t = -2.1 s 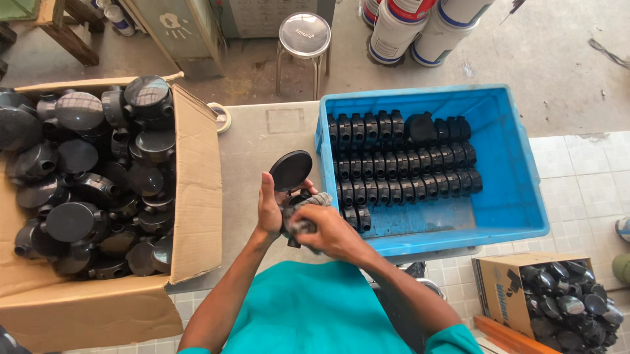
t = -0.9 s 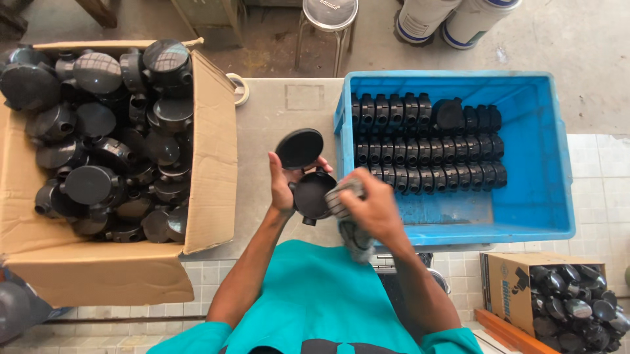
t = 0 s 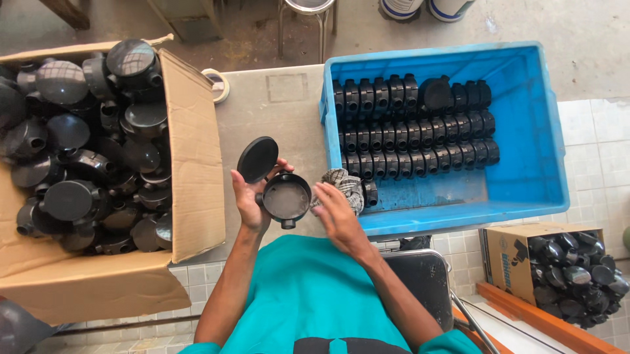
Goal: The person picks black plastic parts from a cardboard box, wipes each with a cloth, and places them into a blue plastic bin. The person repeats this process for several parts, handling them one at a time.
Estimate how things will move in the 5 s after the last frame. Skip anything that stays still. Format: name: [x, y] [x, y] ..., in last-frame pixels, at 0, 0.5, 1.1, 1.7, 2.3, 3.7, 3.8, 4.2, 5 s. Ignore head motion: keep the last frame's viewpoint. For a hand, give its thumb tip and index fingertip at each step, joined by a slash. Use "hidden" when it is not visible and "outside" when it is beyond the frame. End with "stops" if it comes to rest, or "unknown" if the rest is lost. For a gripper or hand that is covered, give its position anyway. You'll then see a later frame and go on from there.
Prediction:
black round plastic junction box: [286, 198] [330, 192] [332, 193] [345, 193] [385, 194] [391, 188] [391, 188] [392, 185] [388, 184]
black round plastic lid: [258, 159] [315, 169] [326, 186] [342, 193] [382, 197] hidden hidden hidden hidden
left hand: [227, 176]/[280, 163] [291, 189]/[312, 153] [327, 214]/[328, 167] [345, 210]/[334, 174] [377, 223]/[365, 196] [367, 217]/[375, 204] [365, 217]/[374, 204] [368, 217]/[376, 208] [386, 206]/[389, 199]
right hand: [318, 212]/[313, 192] [348, 205]/[348, 184] [350, 199]/[350, 176] [358, 212]/[364, 175] [399, 188]/[394, 182] [385, 185]/[387, 188] [385, 184]/[387, 188] [382, 182]/[387, 184] [378, 187]/[389, 190]

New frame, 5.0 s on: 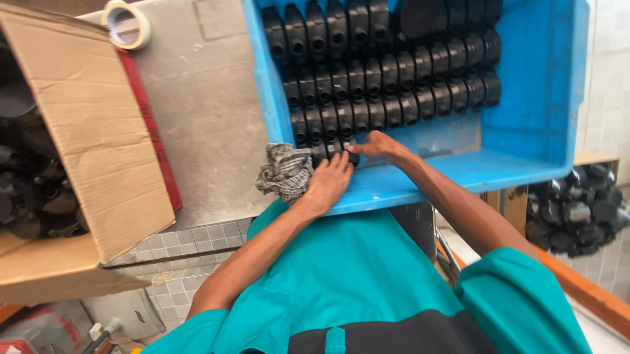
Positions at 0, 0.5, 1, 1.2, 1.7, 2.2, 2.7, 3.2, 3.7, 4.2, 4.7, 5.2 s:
black round plastic junction box: [350, 152] [309, 185] stops
grey checked cloth: [286, 171] [286, 171] [286, 171] [286, 171] [286, 171] [286, 171] [286, 171] [286, 189] [224, 180] [249, 181] [259, 189] [212, 167]
black round plastic junction box: outside outside outside outside outside [168, 169] [216, 176] [187, 179] [206, 173] [187, 178] [205, 176] [160, 179]
left hand: [350, 177]/[356, 167] [269, 213]/[279, 205] [1, 224]/outside outside outside [125, 205]/[130, 175] [160, 171]/[223, 155] [123, 176]/[185, 158] [169, 166]/[211, 151] [134, 172]/[181, 153] [176, 196]/[176, 159] [133, 203]/[156, 154]
right hand: [343, 154]/[359, 153] [314, 169]/[314, 158] [57, 226]/[49, 207] outside outside/[1, 187] [189, 185]/[190, 165] [247, 204]/[249, 194] [286, 192]/[286, 195] [185, 215]/[190, 210] [231, 180]/[241, 186] [247, 170]/[244, 180] [180, 210]/[196, 178]

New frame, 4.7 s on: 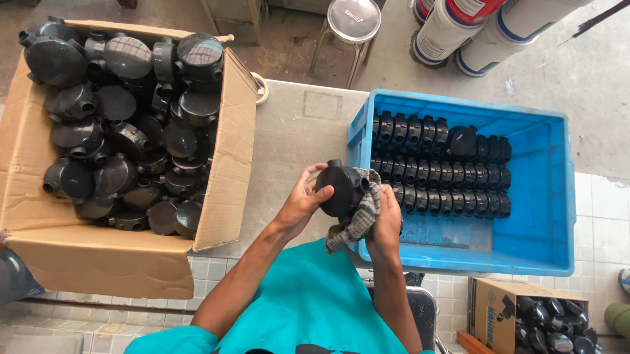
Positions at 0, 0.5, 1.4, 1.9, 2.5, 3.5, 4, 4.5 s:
grey checked cloth: [358, 216] [352, 183] [353, 168] [334, 180] [326, 173] [328, 190] [341, 214] [336, 207]
black round plastic junction box: [340, 190] [336, 176] [331, 182] [309, 178] [311, 168] [319, 169] [319, 176] [315, 179]
left hand: [336, 192]/[328, 171] [332, 181]/[340, 158] [318, 168]/[334, 163] [290, 160]/[310, 157] [291, 158]/[314, 153] [287, 156]/[308, 151] [313, 183]/[307, 140] [301, 160]/[320, 154]
right hand: [377, 192]/[371, 199] [354, 197]/[361, 181] [334, 196]/[334, 193] [333, 184]/[336, 179] [308, 204]/[309, 201] [312, 201]/[303, 194] [359, 190]/[346, 179] [341, 202]/[345, 181]

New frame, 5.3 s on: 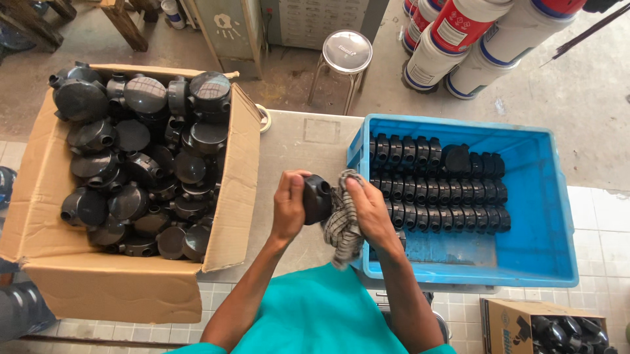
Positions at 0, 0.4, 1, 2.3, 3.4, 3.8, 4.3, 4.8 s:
grey checked cloth: [344, 220] [343, 202] [365, 224] [342, 211] [348, 234] [343, 210] [359, 216] [347, 213]
black round plastic junction box: [315, 199] [313, 200] [304, 194] [318, 189] [309, 176] [306, 175] [313, 172] [327, 187]
left hand: [296, 180]/[310, 178] [299, 180]/[312, 181] [289, 173]/[306, 175] [309, 176]/[326, 187] [306, 176]/[297, 168] [301, 172]/[297, 168] [301, 163]/[307, 170] [321, 190]/[314, 187]
right hand: [348, 185]/[338, 194] [331, 207]/[330, 195] [369, 210]/[365, 198] [343, 214]/[343, 210] [345, 215]/[338, 196] [331, 225]/[329, 206] [364, 211]/[369, 189] [363, 177]/[355, 179]

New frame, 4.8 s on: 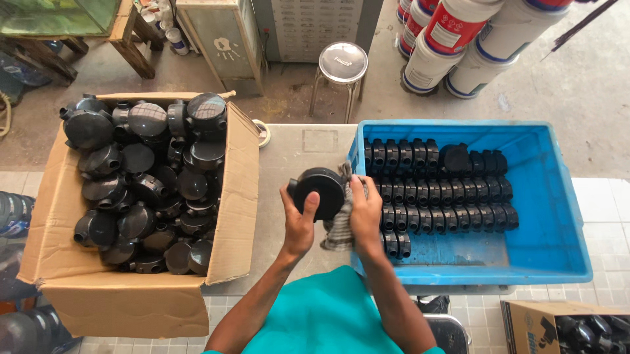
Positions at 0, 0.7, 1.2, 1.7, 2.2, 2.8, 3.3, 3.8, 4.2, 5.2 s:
grey checked cloth: [341, 218] [356, 215] [353, 213] [337, 226] [351, 248] [347, 246] [340, 199] [331, 230] [342, 254] [339, 214]
black round plastic junction box: [319, 194] [321, 206] [310, 197] [305, 197] [298, 199] [296, 196] [311, 202] [299, 188] [295, 193] [309, 191]
left hand: [312, 198]/[307, 195] [329, 213]/[324, 185] [310, 188]/[316, 197] [304, 194]/[298, 179] [301, 201]/[297, 177] [300, 196]/[293, 175] [315, 200]/[319, 194] [293, 183]/[306, 184] [291, 193]/[284, 183] [309, 189]/[311, 189]
right hand: [353, 182]/[347, 184] [345, 199]/[342, 187] [356, 217]/[352, 195] [342, 186]/[339, 182] [348, 221]/[331, 215] [341, 214]/[327, 208] [334, 211]/[334, 193] [345, 219]/[333, 210] [334, 224]/[321, 222] [358, 177]/[347, 181]

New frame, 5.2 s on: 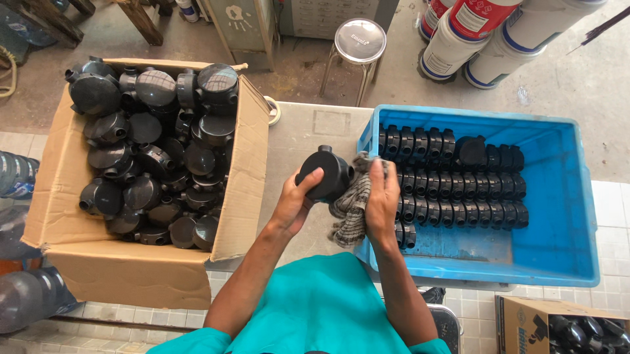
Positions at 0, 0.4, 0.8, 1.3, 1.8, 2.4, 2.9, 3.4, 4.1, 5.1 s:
grey checked cloth: [352, 203] [354, 177] [354, 187] [360, 212] [361, 207] [354, 216] [355, 216] [344, 232] [343, 235] [344, 254]
black round plastic junction box: [324, 176] [329, 169] [330, 169] [325, 168] [320, 176] [337, 179] [345, 187] [348, 194] [355, 202] [343, 221]
black round plastic lid: hidden hidden hidden hidden [320, 176] [338, 178] [344, 186] [344, 192] [340, 196] [303, 184]
left hand: [324, 174]/[325, 174] [325, 171]/[331, 175] [326, 171]/[329, 176] [318, 172]/[311, 161] [292, 164]/[333, 167] [323, 196]/[312, 162] [347, 221]/[329, 164] [347, 217]/[340, 169] [338, 213]/[340, 169] [286, 163]/[319, 165]
right hand: [377, 166]/[364, 169] [348, 189]/[354, 164] [349, 189]/[357, 164] [362, 197]/[362, 181] [367, 192]/[364, 175] [350, 202]/[358, 180] [363, 212]/[364, 183] [343, 215]/[357, 178] [343, 223]/[355, 181] [366, 220]/[329, 213]

